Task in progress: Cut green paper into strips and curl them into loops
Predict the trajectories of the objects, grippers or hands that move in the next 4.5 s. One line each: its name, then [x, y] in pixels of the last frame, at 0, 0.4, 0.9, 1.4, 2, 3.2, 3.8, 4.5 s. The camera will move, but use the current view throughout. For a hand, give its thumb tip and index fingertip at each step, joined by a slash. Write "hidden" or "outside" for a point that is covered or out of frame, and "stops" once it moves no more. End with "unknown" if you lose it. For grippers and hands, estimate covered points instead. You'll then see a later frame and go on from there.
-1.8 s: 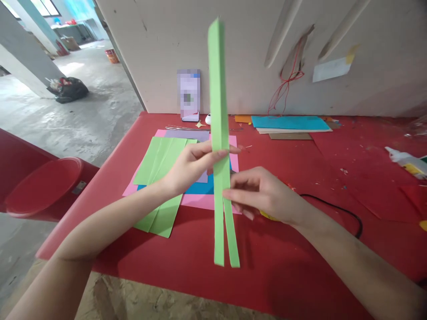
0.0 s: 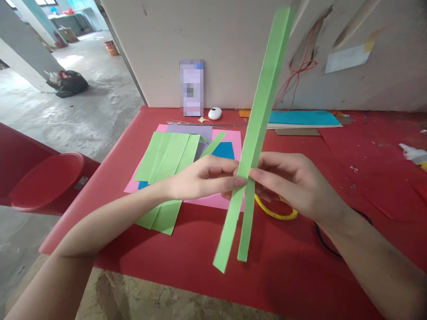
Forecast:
green paper strip: [246, 160] [241, 165] [241, 170] [237, 192] [242, 192] [230, 196] [225, 205] [228, 221]
green paper strip: [254, 160] [252, 165] [252, 170] [252, 194] [254, 192] [254, 198] [249, 202] [258, 215]
left hand: [251, 179]/[230, 194] [253, 168]/[230, 185] [249, 175]/[227, 195] [252, 190]/[229, 201] [247, 176]/[229, 191] [250, 179]/[226, 187] [250, 173]/[227, 186] [249, 182]/[229, 194]
right hand: [239, 172]/[250, 188] [241, 168]/[269, 192] [241, 174]/[270, 193] [243, 183]/[266, 200] [242, 173]/[269, 189] [237, 176]/[244, 187] [240, 175]/[247, 184] [238, 177]/[258, 189]

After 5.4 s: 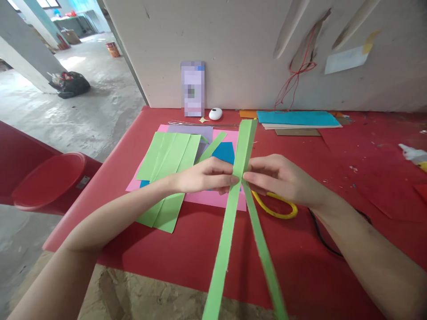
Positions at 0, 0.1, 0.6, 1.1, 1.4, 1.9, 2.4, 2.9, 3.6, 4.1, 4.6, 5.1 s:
green paper strip: [226, 236] [238, 231] [215, 245] [209, 242] [225, 227] [228, 240] [216, 244] [215, 242] [214, 245] [193, 239] [259, 235] [258, 172]
green paper strip: [259, 234] [245, 209] [259, 238] [269, 242] [238, 221] [242, 232] [226, 235] [255, 238] [262, 244] [290, 240] [253, 151] [241, 157]
left hand: [241, 182]/[224, 192] [243, 179]/[224, 190] [246, 177]/[217, 186] [240, 181]/[220, 189] [241, 168]/[221, 182] [243, 174]/[220, 187] [245, 178]/[221, 190] [248, 172]/[222, 186] [242, 175]/[222, 188] [237, 176]/[216, 187] [237, 161]/[218, 177] [209, 127]/[211, 134]
right hand: [239, 177]/[255, 189] [239, 173]/[255, 188] [238, 173]/[249, 184] [236, 181]/[244, 191] [236, 172]/[244, 184] [238, 171]/[255, 187] [235, 175]/[245, 183] [241, 173]/[252, 186] [239, 175]/[259, 187] [249, 166]/[268, 180] [279, 128]/[280, 131] [246, 167]/[251, 180]

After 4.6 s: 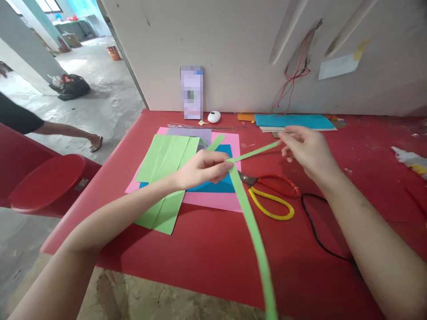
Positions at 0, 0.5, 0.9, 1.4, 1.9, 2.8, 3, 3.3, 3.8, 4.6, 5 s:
green paper strip: [256, 236] [255, 174] [261, 179] [231, 184] [227, 181] [238, 178] [240, 175] [236, 179] [225, 179] [245, 205] [223, 204]
green paper strip: [250, 154] [238, 159] stops
left hand: [234, 163]/[216, 179] [208, 130]/[209, 137] [218, 165]/[218, 166] [223, 185]/[238, 174] [229, 190]/[226, 191] [221, 188]/[234, 199] [225, 188]/[233, 194] [225, 186]/[229, 195] [220, 183]/[217, 182] [220, 181]/[222, 188] [219, 181]/[221, 188]
right hand: [276, 131]/[277, 134] [243, 169]/[249, 182] [250, 172]/[246, 175] [238, 196]/[241, 203] [237, 186]/[241, 192] [231, 188]/[234, 179] [230, 192]/[236, 183] [230, 184]/[235, 180] [226, 175]/[230, 174] [198, 244]/[182, 236] [223, 165]/[207, 170]

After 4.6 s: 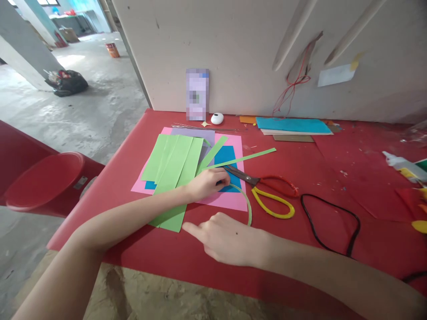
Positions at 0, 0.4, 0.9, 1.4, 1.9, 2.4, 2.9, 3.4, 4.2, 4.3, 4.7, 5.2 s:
green paper strip: [248, 204] [228, 203] [227, 182] [230, 186] [232, 189] [233, 190] [233, 186] [233, 187] [232, 187] [233, 186] [232, 187] [236, 184]
left hand: [224, 181]/[226, 188] [223, 181]/[225, 188] [225, 183]/[228, 170] [223, 182]/[225, 178] [226, 183]/[226, 176] [222, 182]/[226, 174] [223, 183]/[224, 176] [223, 182]/[227, 175] [220, 183]/[227, 177] [221, 182]/[226, 178] [220, 182]/[227, 181] [226, 183]/[225, 184]
right hand: [205, 241]/[188, 233] [230, 166]/[213, 171] [258, 158]/[257, 167] [263, 180]/[255, 186] [254, 198]/[251, 210] [239, 189]/[225, 186] [241, 177]/[223, 180] [240, 169]/[232, 178] [240, 171]/[234, 177] [239, 171]/[232, 177] [241, 169]/[233, 176] [248, 158]/[241, 165]

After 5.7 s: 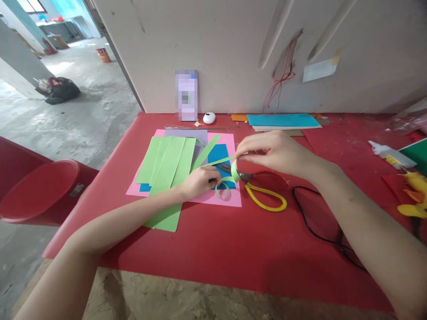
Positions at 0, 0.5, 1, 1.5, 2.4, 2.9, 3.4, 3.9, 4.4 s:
left hand: [218, 179]/[217, 187] [221, 180]/[225, 185] [209, 185]/[226, 183] [223, 196]/[225, 186] [224, 200]/[223, 184] [224, 200]/[225, 177] [223, 198]/[227, 185] stops
right hand: [241, 155]/[236, 164] [242, 157]/[235, 166] [242, 163]/[234, 170] [240, 166]/[233, 173] [237, 177]/[228, 183] [235, 178]/[225, 182] [239, 177]/[228, 184] [240, 179]/[236, 191] [239, 167]/[231, 174]

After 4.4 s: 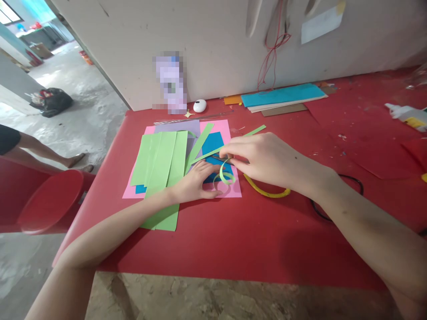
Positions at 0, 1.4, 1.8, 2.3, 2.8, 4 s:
green paper strip: [225, 175] [222, 178] [216, 172] [211, 159] [208, 159] [215, 172]
left hand: [221, 190]/[224, 174] [213, 178]/[231, 174] [210, 166]/[223, 145] [217, 175]/[217, 143] [217, 174]/[214, 151] [218, 188]/[224, 163]
right hand: [233, 155]/[226, 164] [230, 157]/[226, 160] [225, 145]/[228, 145] [217, 156]/[219, 149] [215, 165]/[210, 153] [216, 176]/[232, 194]

